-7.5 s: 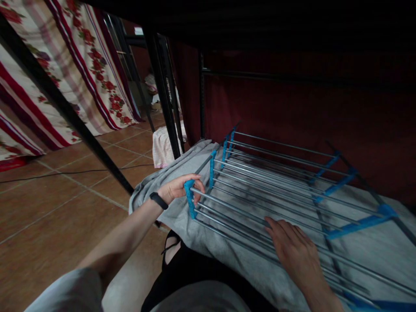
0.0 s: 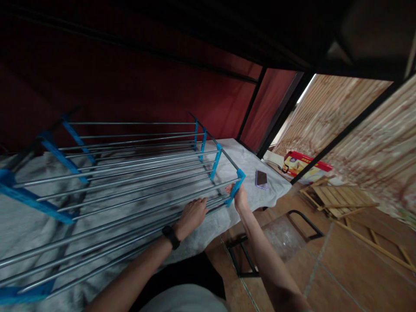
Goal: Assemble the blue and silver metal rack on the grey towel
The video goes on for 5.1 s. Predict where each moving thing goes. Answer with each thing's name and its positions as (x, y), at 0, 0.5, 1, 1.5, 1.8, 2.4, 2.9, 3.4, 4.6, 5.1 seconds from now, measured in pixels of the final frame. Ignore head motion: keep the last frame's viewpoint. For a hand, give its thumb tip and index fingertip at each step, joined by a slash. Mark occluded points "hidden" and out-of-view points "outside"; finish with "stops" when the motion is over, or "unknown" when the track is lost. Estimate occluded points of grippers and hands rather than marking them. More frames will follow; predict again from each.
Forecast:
left hand: (206, 210)/(207, 203) (209, 203)/(210, 202) (226, 198)/(227, 194) (228, 194)/(229, 196) (232, 196)/(231, 193) (232, 193)/(230, 194) (232, 191)/(232, 190) (231, 192)/(231, 194) (232, 193)/(231, 196) unknown
right hand: (240, 180)/(229, 188) (240, 182)/(230, 189) (243, 186)/(232, 190) (235, 190)/(231, 190) stops

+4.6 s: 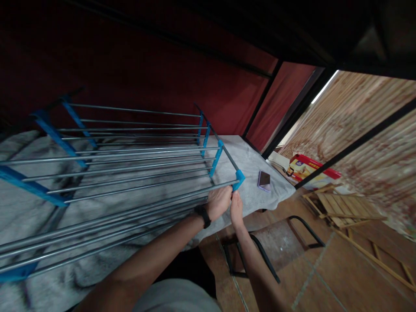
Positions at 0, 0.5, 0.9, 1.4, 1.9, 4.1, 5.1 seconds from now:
blue and silver metal rack: (146, 172) (138, 174) (129, 177) (114, 181) (121, 182) (129, 171) (129, 183)

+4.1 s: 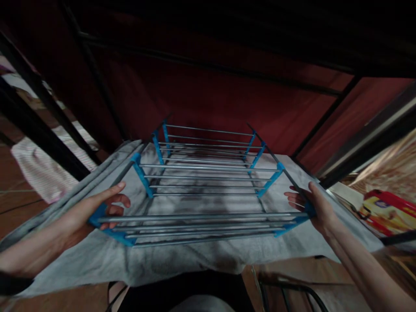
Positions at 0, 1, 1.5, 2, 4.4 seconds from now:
blue and silver metal rack: (207, 180) (206, 190) (210, 187) (209, 186) (206, 186)
left hand: (129, 186)/(126, 200) (103, 181)/(132, 190) (103, 167)/(122, 175) (145, 155)/(146, 160) (144, 153)/(147, 161)
right hand: (308, 186)/(292, 189) (318, 194)/(299, 194) unknown

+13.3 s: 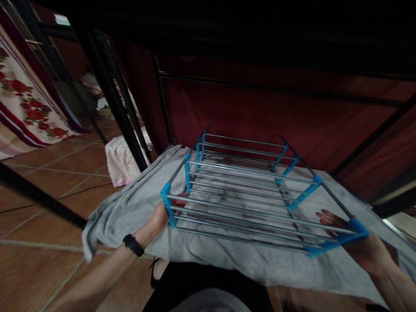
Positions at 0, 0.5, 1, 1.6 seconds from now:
left hand: (176, 195)/(185, 198) (165, 208)/(168, 208) (175, 230)/(176, 221) (177, 228)/(177, 223)

